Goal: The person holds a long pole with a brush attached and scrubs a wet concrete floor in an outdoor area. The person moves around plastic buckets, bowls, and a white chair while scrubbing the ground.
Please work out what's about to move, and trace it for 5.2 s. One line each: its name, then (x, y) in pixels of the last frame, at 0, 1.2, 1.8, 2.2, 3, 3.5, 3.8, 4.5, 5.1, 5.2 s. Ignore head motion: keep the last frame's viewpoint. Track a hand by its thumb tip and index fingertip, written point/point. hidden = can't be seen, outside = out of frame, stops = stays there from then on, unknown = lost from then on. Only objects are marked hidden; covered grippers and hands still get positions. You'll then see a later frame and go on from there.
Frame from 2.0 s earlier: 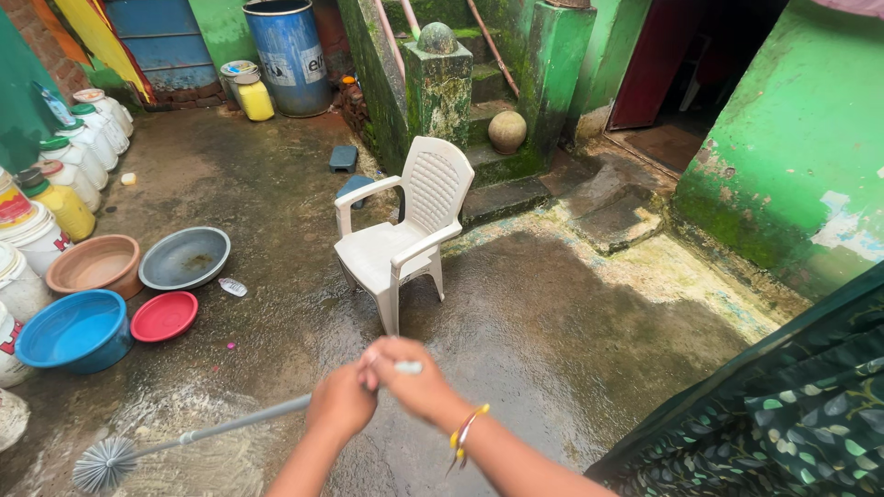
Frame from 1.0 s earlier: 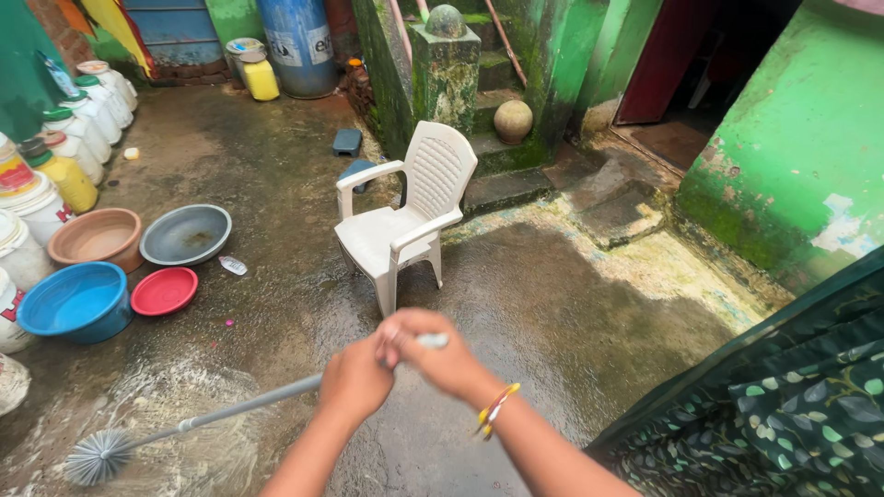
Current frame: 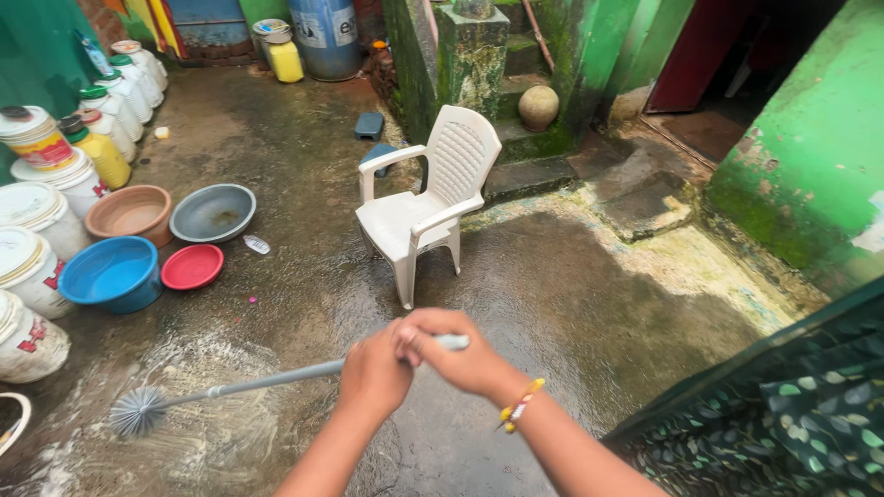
gray long-handled scrub brush: (276, 380) (231, 325) (212, 366) (334, 244) (398, 172) (329, 193) (305, 160) (269, 188) (313, 124) (306, 145)
left hand: (403, 350)/(408, 344) (402, 257)/(412, 248) (345, 338)/(347, 336) (470, 185)/(469, 185) (467, 174)/(464, 176) (401, 222)/(401, 220) (394, 176)/(393, 170) (359, 198)/(359, 201) (403, 117)/(401, 122) (391, 145)/(387, 151)
right hand: (404, 335)/(402, 351) (390, 181)/(375, 198) (329, 313)/(322, 327) (479, 101)/(463, 119) (473, 114)/(463, 128) (396, 187)/(396, 201) (381, 136)/(380, 152) (349, 153)/(347, 165) (387, 52)/(377, 65) (378, 89)/(369, 102)

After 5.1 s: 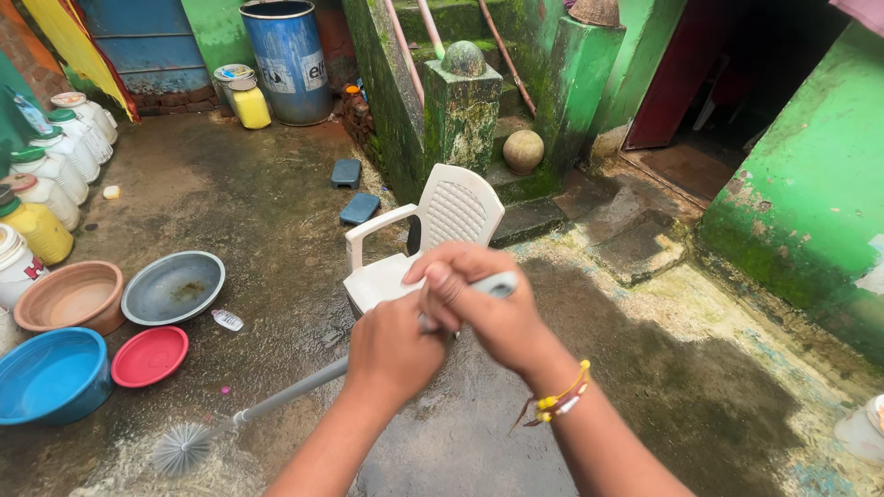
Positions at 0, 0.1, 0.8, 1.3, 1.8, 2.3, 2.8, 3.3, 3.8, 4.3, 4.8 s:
gray long-handled scrub brush: (311, 381) (299, 391) (292, 376) (269, 395) (287, 352) (287, 362) (280, 346) (245, 384) (209, 362) (164, 427) (262, 378)
left hand: (441, 322)/(436, 322) (421, 345)/(414, 349) (409, 324)/(412, 319) (390, 358)/(384, 353) (406, 313)/(396, 314) (397, 344)/(391, 321) (408, 318)/(394, 300) (362, 365)/(366, 352) (365, 310)/(358, 301) (319, 424)/(320, 415) (395, 328)/(386, 328)
right hand: (431, 276)/(412, 289) (412, 311)/(397, 324) (405, 285)/(391, 301) (375, 331)/(368, 344) (384, 282)/(373, 295) (377, 319)/(374, 335) (375, 275)/(367, 288) (328, 347)/(324, 363) (321, 261)/(311, 275) (283, 406)/(285, 424) (359, 294)/(350, 308)

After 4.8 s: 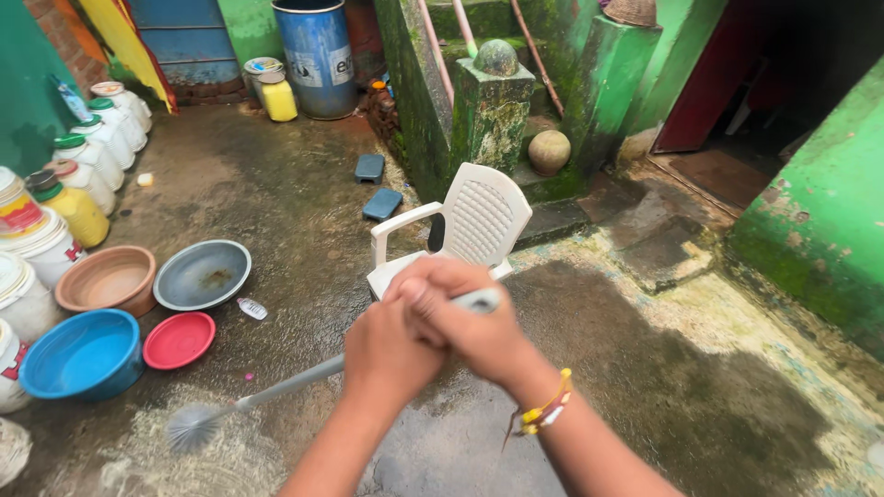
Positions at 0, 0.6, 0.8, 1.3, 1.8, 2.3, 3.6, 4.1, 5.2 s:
gray long-handled scrub brush: (307, 377) (390, 391) (405, 373) (353, 382) (371, 358) (310, 415) (351, 375) (386, 379) (378, 379)
left hand: (436, 330)/(426, 330) (486, 357)/(485, 353) (529, 337)/(510, 318) (483, 389)/(470, 385) (515, 324)/(501, 321) (452, 404)/(448, 399) (490, 334)/(492, 312) (502, 355)/(503, 336) (522, 349)/(514, 332)
right hand: (412, 294)/(400, 309) (493, 321)/(479, 336) (492, 307)/(481, 293) (454, 372)/(442, 365) (481, 310)/(456, 284) (424, 381)/(406, 386) (456, 319)/(436, 323) (479, 332)/(456, 337) (458, 392)/(447, 392)

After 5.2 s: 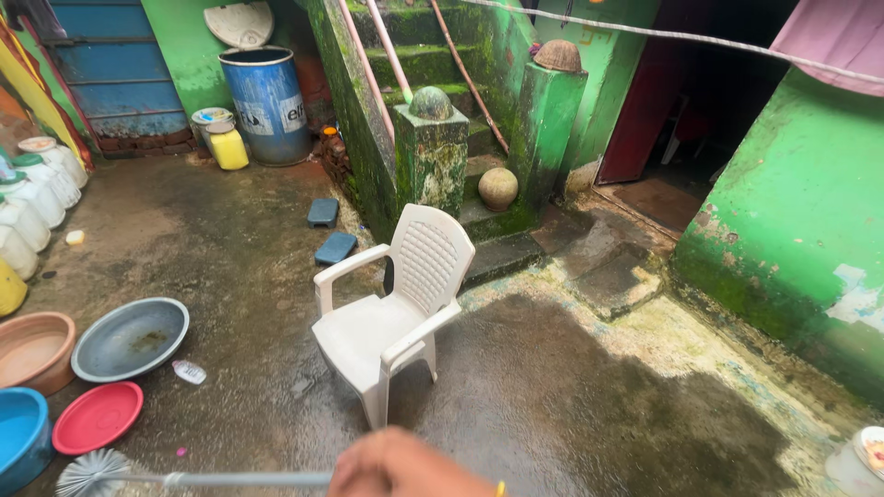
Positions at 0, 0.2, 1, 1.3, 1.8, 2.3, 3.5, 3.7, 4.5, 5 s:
gray long-handled scrub brush: (249, 479) (225, 480) (237, 446) (231, 434) (217, 432) (226, 423) (277, 433) (249, 462) (303, 438) (233, 477)
left hand: (422, 423)/(413, 403) (414, 407)/(405, 380) (362, 405)/(350, 384) (368, 391)/(355, 363) (361, 362)/(355, 356) (373, 346)/(367, 331) (412, 366)/(412, 354) (380, 423)/(381, 412) (445, 368)/(443, 368) (353, 426)/(355, 408)
right hand: (351, 481)/(342, 480) (331, 495)/(321, 491) (293, 430)/(288, 422) (292, 386)/(289, 370) (306, 347)/(305, 343) (328, 352)/(321, 305) (388, 321)/(367, 330) (353, 397)/(335, 406) (414, 328)/(392, 336) (319, 413)/(310, 423)

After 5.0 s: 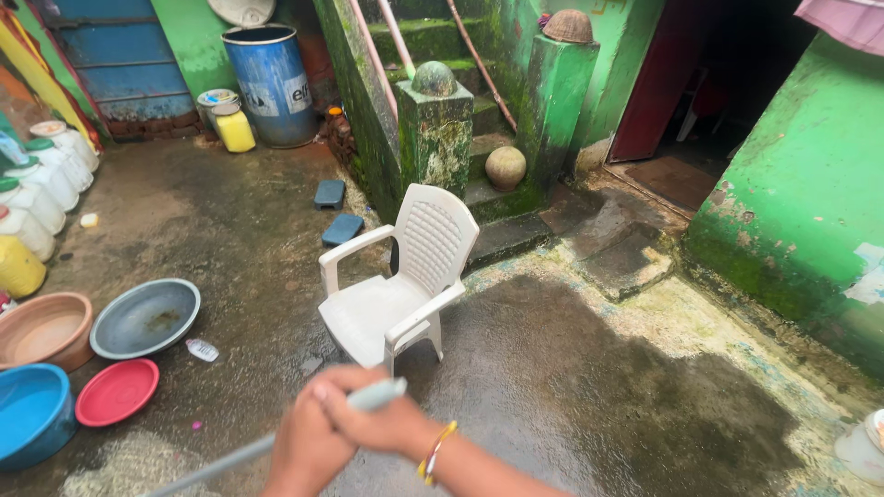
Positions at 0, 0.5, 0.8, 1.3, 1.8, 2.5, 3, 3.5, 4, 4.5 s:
gray long-handled scrub brush: (235, 457) (301, 439) (236, 481) (261, 422) (265, 441) (284, 465) (192, 450) (178, 402) (105, 377) (135, 321)
left hand: (357, 407)/(360, 388) (460, 374)/(458, 356) (370, 430)/(373, 418) (409, 351)/(412, 334) (395, 390)/(394, 380) (433, 440)/(436, 437) (321, 395)/(318, 391) (320, 339)/(319, 325) (223, 321)/(234, 322) (283, 236)/(287, 226)
right hand: (322, 394)/(313, 404) (414, 361)/(387, 358) (338, 441)/(320, 440) (349, 337)/(316, 336) (367, 372)/(339, 382) (422, 430)/(399, 418) (282, 398)/(270, 394) (268, 330)/(244, 332) (191, 310)/(177, 315) (252, 186)/(236, 179)

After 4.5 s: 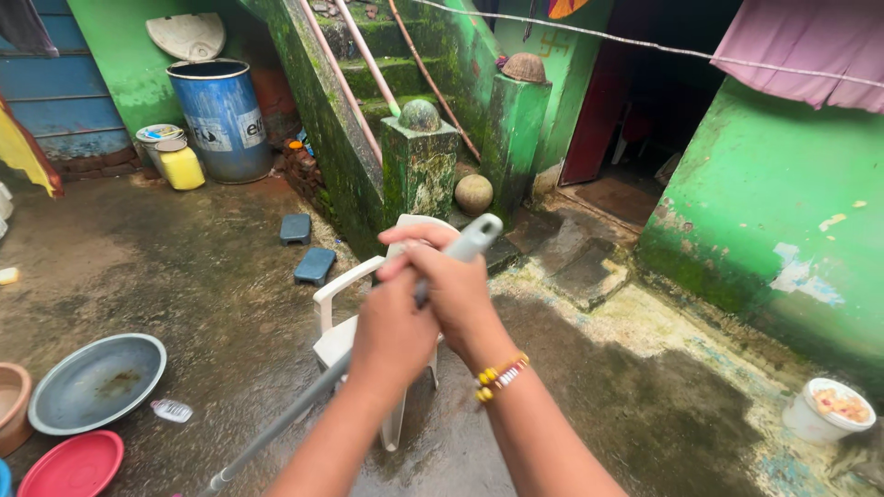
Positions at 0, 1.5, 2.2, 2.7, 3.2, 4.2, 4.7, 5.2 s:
gray long-handled scrub brush: (307, 398) (303, 434) (363, 396) (256, 404) (311, 430) (306, 473) outside (407, 479)
left hand: (436, 294)/(427, 283) (410, 382)/(411, 373) (488, 326)/(483, 308) (357, 328)/(358, 320) (430, 356)/(426, 340) (437, 373)/(429, 356) (418, 402)/(407, 392) (517, 353)/(493, 343)
right hand: (409, 249)/(390, 243) (385, 356)/(372, 372) (460, 284)/(446, 298) (328, 302)/(327, 304) (407, 312)/(396, 317) (431, 333)/(404, 349) (406, 387)/(379, 368) (499, 313)/(467, 335)

